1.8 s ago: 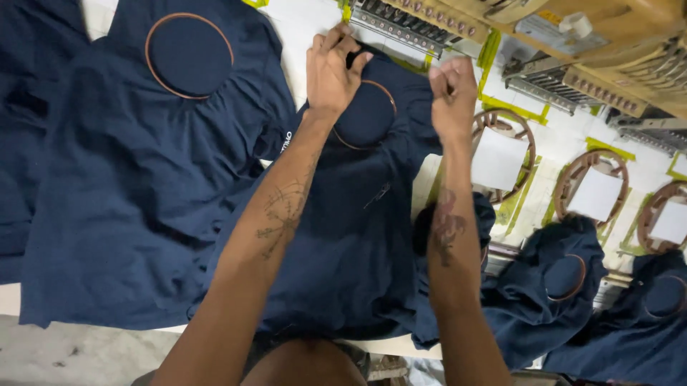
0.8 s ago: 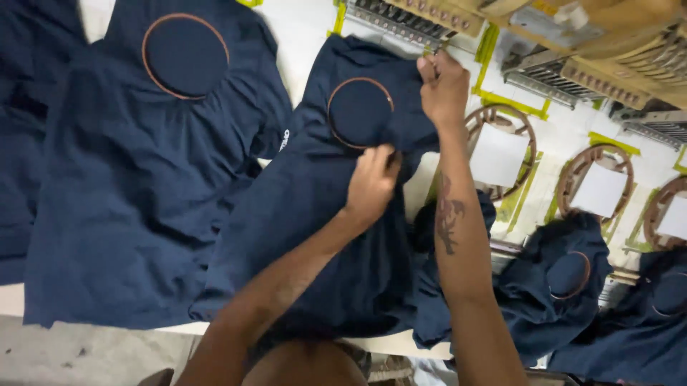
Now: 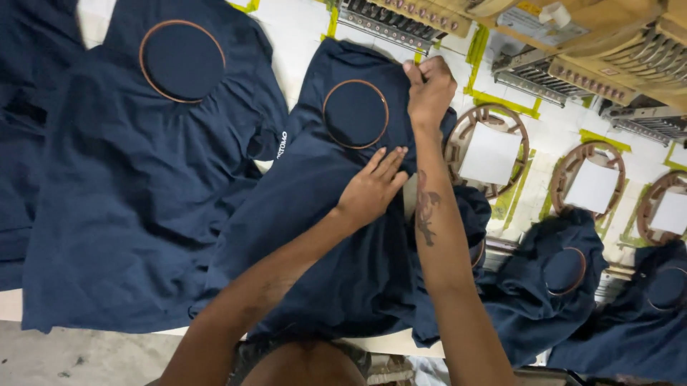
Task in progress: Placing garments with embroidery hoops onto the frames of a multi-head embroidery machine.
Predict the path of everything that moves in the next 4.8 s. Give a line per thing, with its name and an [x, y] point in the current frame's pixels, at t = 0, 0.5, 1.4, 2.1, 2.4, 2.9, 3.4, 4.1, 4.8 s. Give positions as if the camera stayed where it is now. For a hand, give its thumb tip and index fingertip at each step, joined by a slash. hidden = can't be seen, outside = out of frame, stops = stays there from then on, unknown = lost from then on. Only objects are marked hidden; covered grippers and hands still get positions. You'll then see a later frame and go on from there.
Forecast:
navy shirt with embroidery hoop: [322, 193] [344, 202] [337, 211] [332, 191] [318, 193] [338, 202] [323, 192] [331, 198] [331, 204]
left hand: [396, 184]/[402, 175] [355, 154]/[336, 118] [363, 173]/[358, 132] [418, 170]/[429, 146] [391, 209]/[397, 201] [351, 189]/[309, 119] [377, 219]/[379, 176] [366, 92]/[375, 58] [330, 190]/[304, 134]
right hand: [411, 60]/[423, 76] [383, 103]/[402, 70] [407, 134]/[433, 114] [432, 136]/[438, 118] [388, 117]/[407, 85] [365, 169]/[420, 127] [384, 122]/[410, 89] [368, 92]/[382, 62] [350, 179]/[389, 147]

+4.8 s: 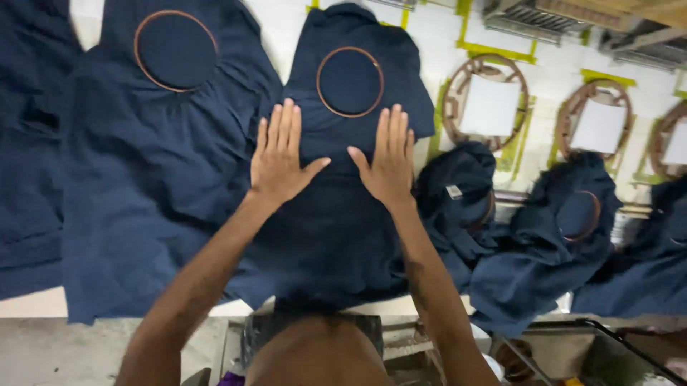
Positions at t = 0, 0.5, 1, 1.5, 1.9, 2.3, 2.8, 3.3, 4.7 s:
navy shirt with embroidery hoop: [335, 172] [324, 185] stops
navy shirt with embroidery hoop: [456, 209] [460, 212] [612, 301] outside outside outside [654, 379] [616, 363] [601, 369]
left hand: [332, 156]/[300, 102] [423, 372]/[444, 315] outside outside outside/[643, 367] [597, 341]/[601, 334] [572, 328]/[580, 322] [538, 319]/[538, 308] [538, 353]/[528, 339]
right hand: [350, 143]/[386, 105] [482, 193]/[506, 165] [666, 325]/[670, 319] outside outside [627, 324]/[643, 316] [593, 324]/[589, 324] [562, 316]/[556, 317] [555, 308]/[554, 311]

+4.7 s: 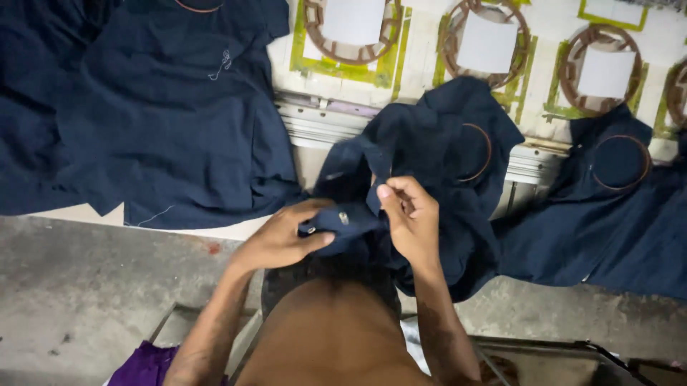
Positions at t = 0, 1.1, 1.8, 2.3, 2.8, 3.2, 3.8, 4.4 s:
navy shirt with embroidery hoop: [360, 204] [349, 191] [380, 308] [379, 225] [353, 218] [323, 120] [333, 84] [331, 101]
left hand: [341, 229]/[339, 218] [304, 190]/[303, 194] [321, 302]/[336, 293] [310, 237]/[344, 192] [280, 207]/[291, 178] [285, 73]/[299, 53] outside [322, 16]/[322, 13]
right hand: [379, 190]/[379, 193] [366, 198]/[369, 178] [512, 357]/[403, 276] [441, 226]/[518, 156] [465, 238]/[457, 194] [377, 102]/[399, 72] [383, 18]/outside [376, 40]/[385, 14]

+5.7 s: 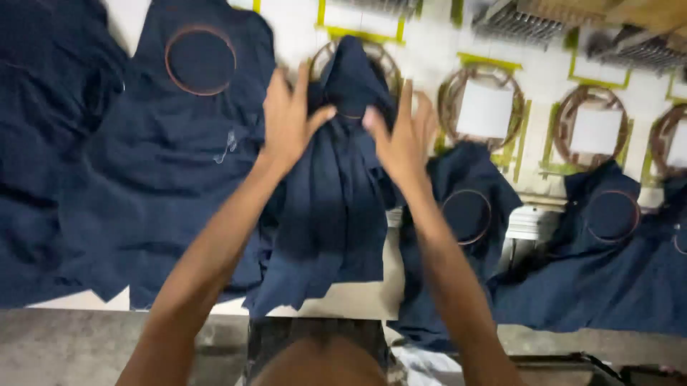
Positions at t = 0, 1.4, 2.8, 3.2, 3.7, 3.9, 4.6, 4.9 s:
navy shirt with embroidery hoop: [327, 182] [355, 204] [339, 173] [337, 163] [329, 162] [329, 164] [337, 158] [341, 161]
left hand: [330, 92]/[310, 49] [265, 248]/[273, 232] [331, 92]/[330, 66] [308, 67]/[298, 47] [304, 51]/[302, 35] [328, 46]/[319, 13] [327, 29]/outside outside
right hand: [362, 106]/[403, 67] [468, 260]/[475, 245] [364, 25]/[373, 3] [344, 1]/outside outside outside outside [381, 35]/[396, 16]

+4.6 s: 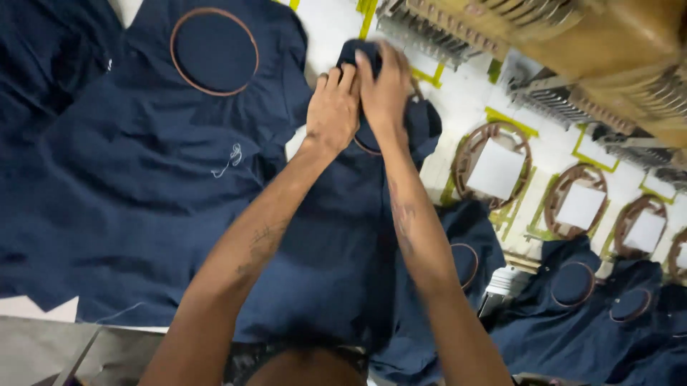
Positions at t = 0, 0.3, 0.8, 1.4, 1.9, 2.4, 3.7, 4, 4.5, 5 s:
navy shirt with embroidery hoop: [338, 220] [341, 221] [345, 214] [344, 211] [347, 210] [347, 208] [338, 204] [341, 200] [338, 223] [343, 215]
left hand: [355, 91]/[361, 58] [381, 64]/[378, 47] [387, 50]/[367, 45] [390, 47]/[366, 39] [380, 44]/[361, 46] [383, 39]/[360, 46] [436, 167]/[439, 133] [427, 219]/[431, 189] [366, 179]/[347, 136] [363, 180]/[334, 133]
right hand: [363, 58]/[381, 48] [408, 113]/[425, 98] [439, 109]/[442, 81] [430, 80]/[432, 81] [432, 95]/[436, 100] [427, 101]/[426, 99] [444, 79]/[447, 86] [417, 112]/[432, 80] [418, 96]/[429, 77] [447, 131]/[447, 135]

